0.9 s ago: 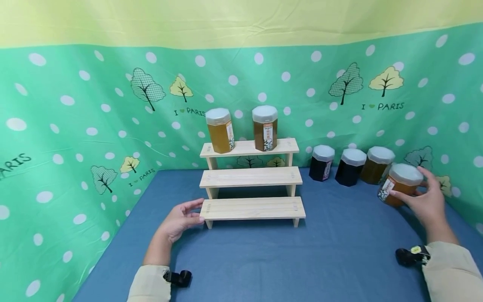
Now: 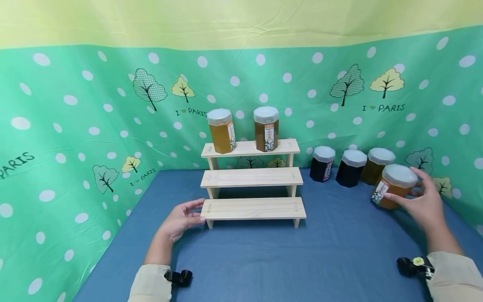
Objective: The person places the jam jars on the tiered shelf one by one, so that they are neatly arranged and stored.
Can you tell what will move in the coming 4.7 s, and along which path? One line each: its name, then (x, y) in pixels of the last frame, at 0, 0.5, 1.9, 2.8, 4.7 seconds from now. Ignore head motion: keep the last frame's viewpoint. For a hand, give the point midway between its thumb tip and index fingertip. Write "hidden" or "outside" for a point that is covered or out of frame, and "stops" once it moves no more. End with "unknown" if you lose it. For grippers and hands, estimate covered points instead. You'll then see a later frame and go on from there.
amber jam jar with pale lid: (393, 187) (383, 184) (356, 183) (336, 177) (272, 179)
right hand: (399, 180) (389, 177) (361, 175) (341, 172) (271, 172)

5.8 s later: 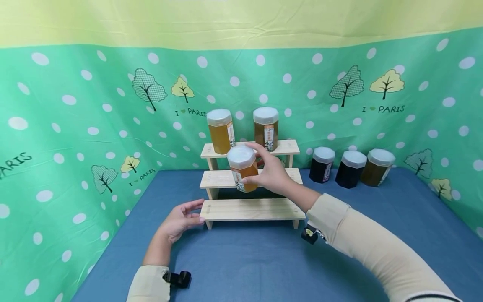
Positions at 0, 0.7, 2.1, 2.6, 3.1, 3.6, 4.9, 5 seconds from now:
amber jam jar with pale lid: (244, 169) (235, 165) (224, 162) stops
right hand: (240, 161) (233, 157) (225, 155) (231, 157) (249, 156) (264, 158) (304, 162) (308, 163)

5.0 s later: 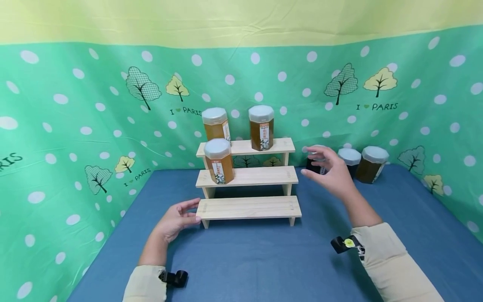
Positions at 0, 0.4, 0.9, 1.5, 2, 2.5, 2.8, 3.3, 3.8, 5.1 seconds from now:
dark jam jar with pale lid: (348, 163) (348, 163) (348, 163) (348, 163) (348, 163) (348, 163) (348, 163) (348, 163) (344, 167) (343, 171)
right hand: (304, 161) (317, 160) (332, 162) (345, 161) (352, 162) (351, 160) (351, 159) (351, 157) (351, 159) (350, 162)

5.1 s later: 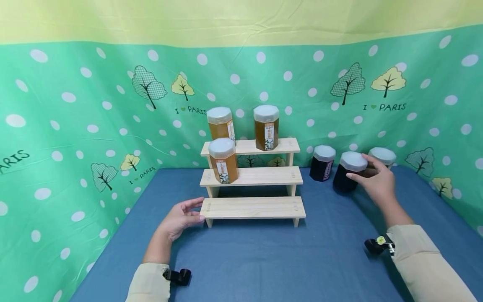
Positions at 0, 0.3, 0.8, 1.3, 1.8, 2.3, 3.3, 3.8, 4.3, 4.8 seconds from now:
dark jam jar with pale lid: (349, 173) (349, 174) (348, 176) (345, 177) (341, 176) (330, 173) (297, 168) (284, 166) (275, 162) (272, 161)
right hand: (356, 163) (356, 165) (355, 167) (353, 168) (347, 167) (337, 162) (301, 157) (286, 156) (275, 152) (271, 150)

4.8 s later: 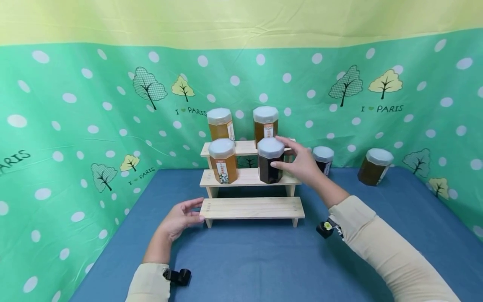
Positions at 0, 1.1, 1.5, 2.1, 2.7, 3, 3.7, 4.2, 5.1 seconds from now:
right hand: (271, 150) (294, 156) (305, 156) (320, 156) (329, 158) (330, 158) (326, 155) (324, 155) (326, 161)

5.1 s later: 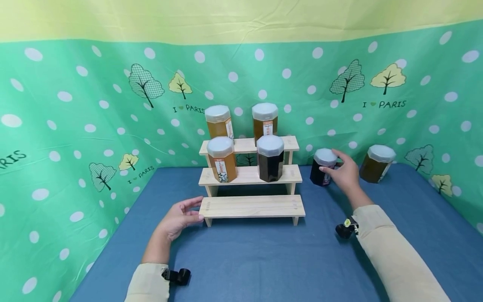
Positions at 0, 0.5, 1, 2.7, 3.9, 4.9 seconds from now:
dark jam jar with pale lid: (323, 168) (325, 172) (326, 176) (331, 186) (319, 192) (287, 199)
right hand: (327, 158) (330, 162) (333, 165) (338, 176) (325, 180) (291, 188)

